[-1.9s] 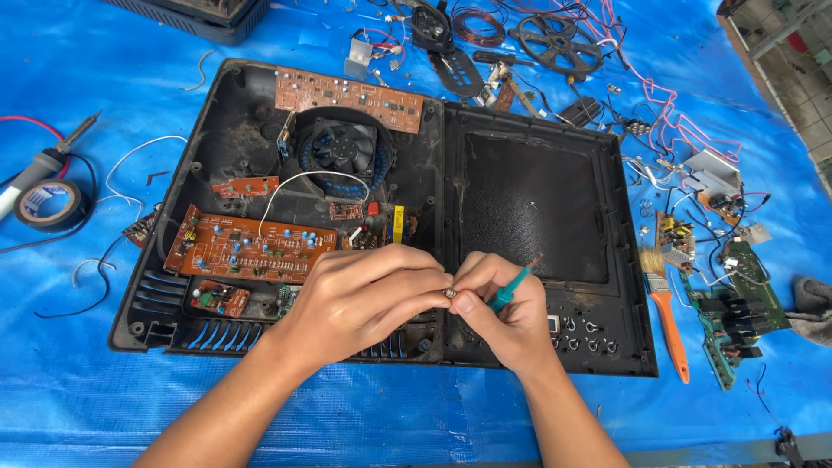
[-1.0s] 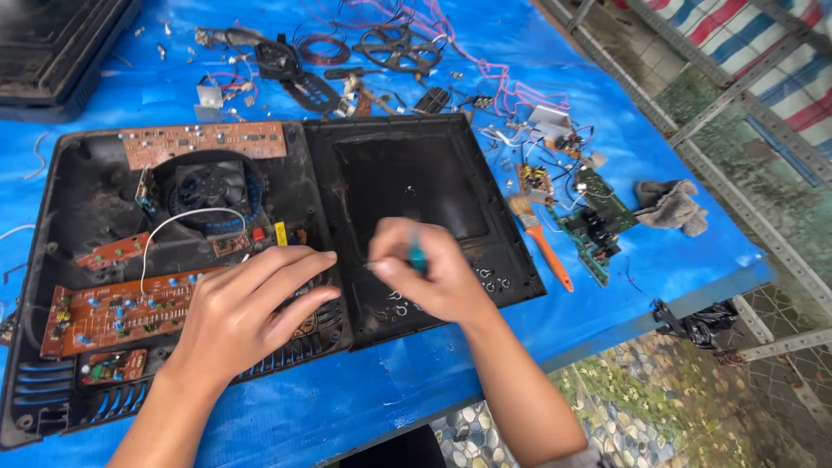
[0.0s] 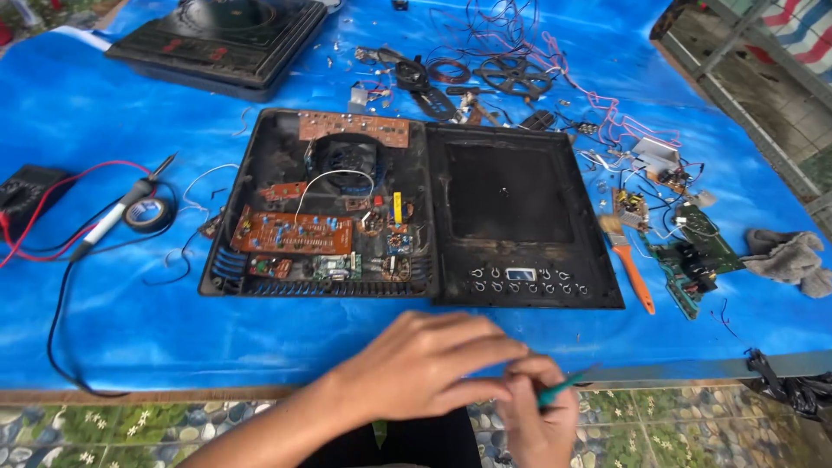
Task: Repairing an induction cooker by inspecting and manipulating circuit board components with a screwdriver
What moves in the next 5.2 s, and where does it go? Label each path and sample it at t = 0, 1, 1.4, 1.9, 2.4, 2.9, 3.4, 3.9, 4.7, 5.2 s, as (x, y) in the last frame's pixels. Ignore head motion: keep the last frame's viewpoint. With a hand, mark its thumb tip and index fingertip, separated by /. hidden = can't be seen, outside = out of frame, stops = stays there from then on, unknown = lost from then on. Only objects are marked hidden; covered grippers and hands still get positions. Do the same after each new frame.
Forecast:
teal tester screwdriver: (559, 389) (550, 387) (552, 367) (546, 357) (537, 344) (536, 334) (746, 298) (718, 275) (655, 130) (544, 157)
tiny metal component: hidden (501, 365) (498, 344) (497, 339) (485, 335) (487, 316) (691, 263) hidden hidden hidden
left hand: (509, 391)/(518, 350) (494, 365)/(489, 367) (490, 344)/(485, 347) (487, 341)/(485, 344) (472, 344)/(471, 342) (472, 320)/(473, 312) (424, 302)/(422, 294) (421, 312)/(419, 309) (443, 312)/(434, 309) (403, 213)/(365, 229)
right hand: (512, 381)/(510, 375) (496, 374)/(500, 376) (499, 355)/(499, 351) (498, 346)/(503, 348) (486, 345)/(489, 326) (485, 324)/(488, 322) (704, 273)/(698, 267) (689, 259)/(681, 258) (656, 101)/(623, 102) (534, 167)/(520, 157)

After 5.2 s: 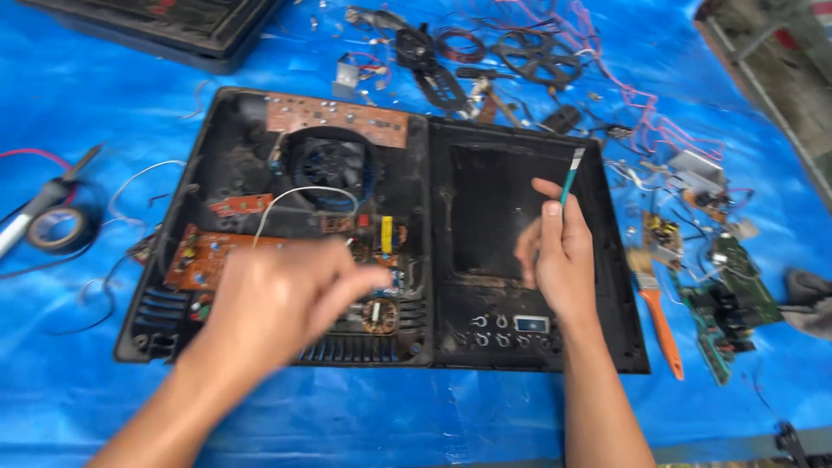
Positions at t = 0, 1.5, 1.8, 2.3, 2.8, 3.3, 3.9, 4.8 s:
teal tester screwdriver: (567, 190) (403, 269) (401, 271) (399, 269) (395, 269) (396, 273) (398, 271) (399, 267)
left hand: (381, 275)/(328, 295) (318, 255)/(338, 258) (313, 257)/(335, 257) (316, 260)/(337, 259) (316, 258)/(336, 259) (316, 265)/(331, 256) (319, 265)/(337, 253) (318, 256)/(339, 256)
right hand: (553, 203)/(535, 183) (410, 274)/(406, 260) (409, 275)/(407, 262) (411, 273)/(403, 260) (411, 276)/(401, 263) (407, 286)/(407, 267) (408, 283)/(410, 260) (413, 268)/(406, 260)

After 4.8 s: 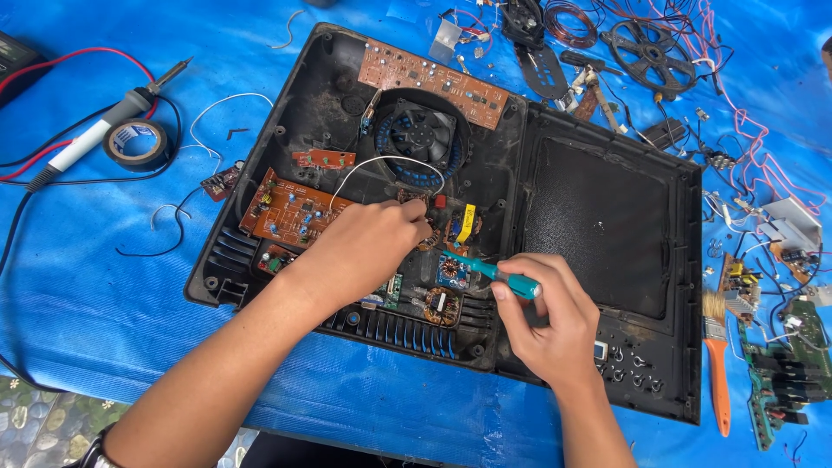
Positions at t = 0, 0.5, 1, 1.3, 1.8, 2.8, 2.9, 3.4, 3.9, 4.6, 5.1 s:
teal tester screwdriver: (487, 269) (487, 269) (488, 269) (487, 269) (488, 266) (481, 269) (481, 270) (483, 270) (493, 254) (480, 264) (483, 293)
right hand: (501, 274)/(498, 264) (501, 273)/(497, 263) (502, 273)/(498, 262) (502, 273)/(497, 262) (503, 272)/(499, 261) (497, 275)/(492, 264) (497, 276)/(492, 265) (499, 275)/(494, 264) (503, 266)/(509, 254) (485, 280)/(498, 259) (489, 308)/(501, 286)

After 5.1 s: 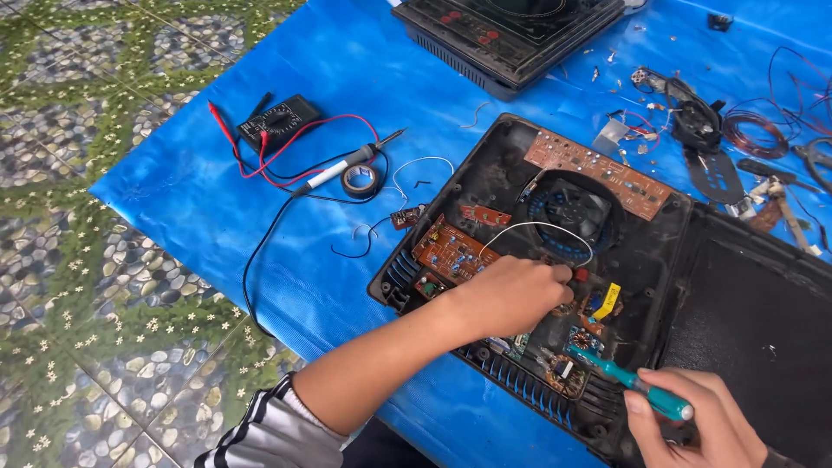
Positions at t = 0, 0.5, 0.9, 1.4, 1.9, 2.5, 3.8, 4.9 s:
teal tester screwdriver: (627, 378) (623, 381) (656, 383) (673, 391) (700, 390) (703, 394) (690, 395) (701, 401)
left hand: (533, 302)/(551, 299) (597, 333)/(543, 308) (578, 322)/(545, 301) (554, 298)/(556, 296) (557, 301)/(557, 298) (556, 299)/(556, 298) (548, 306)/(556, 292) outside/(592, 445)
right hand: (630, 396)/(650, 376) (630, 396)/(647, 382) (668, 394)/(684, 386) (696, 402)/(694, 391) (725, 403)/(733, 391) (740, 410)/(755, 401) (715, 407)/(744, 399) (737, 406)/(765, 409)

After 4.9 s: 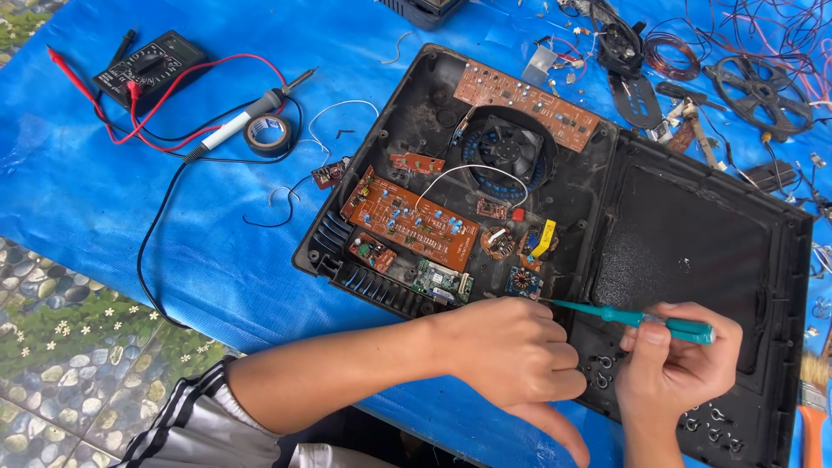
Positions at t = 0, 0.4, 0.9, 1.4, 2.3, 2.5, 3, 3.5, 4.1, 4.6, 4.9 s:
teal tester screwdriver: (627, 317) (635, 321) (635, 317) (639, 317) (641, 321) (644, 323) (639, 321) (637, 321) (643, 322) (641, 328) (651, 320)
left hand: (582, 447)/(535, 377) (585, 444)/(550, 379) (370, 245)/(380, 250) (356, 254)/(374, 249) (363, 261)/(370, 255) (363, 254)/(372, 251) (362, 260)/(376, 249) (362, 258)/(376, 249) (368, 257)/(372, 247) (476, 257)/(453, 245) (549, 254)/(483, 251)
right hand: (656, 317)/(678, 315) (660, 320)/(682, 316) (663, 317)/(683, 313) (670, 316)/(688, 314) (667, 321)/(690, 317) (671, 321)/(693, 318) (665, 320)/(690, 316) (663, 319)/(688, 314) (668, 320)/(694, 316) (665, 325)/(688, 317) (677, 323)/(703, 303)

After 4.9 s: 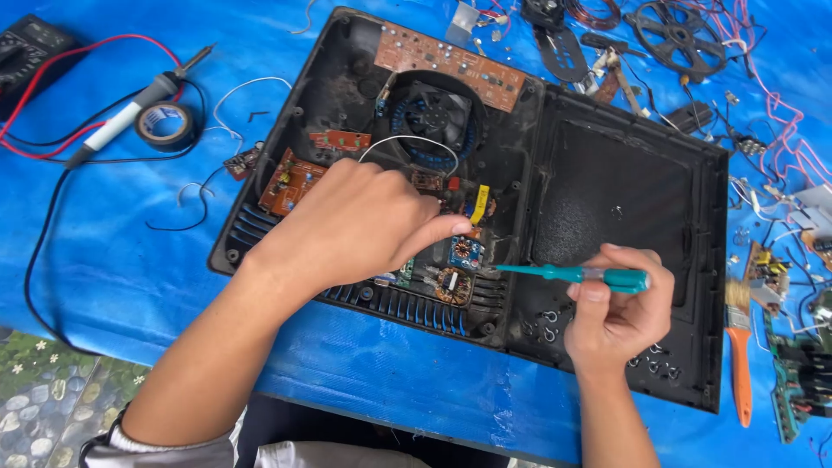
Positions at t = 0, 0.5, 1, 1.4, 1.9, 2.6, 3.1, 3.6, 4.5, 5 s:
teal tester screwdriver: (569, 274) (561, 262) (557, 279) (556, 272) (560, 277) (561, 275) (563, 276) (568, 276) (556, 273) (552, 277)
left hand: (463, 222)/(400, 228) (478, 232)/(430, 242) (489, 261)/(451, 269) stops
right hand: (591, 274)/(613, 250) (587, 268)/(624, 245) (568, 271)/(603, 245) (569, 266)/(605, 241) (574, 270)/(612, 246) (575, 269)/(613, 246) (578, 268)/(615, 246) (582, 269)/(620, 249) (570, 268)/(605, 245) (567, 271)/(596, 256)

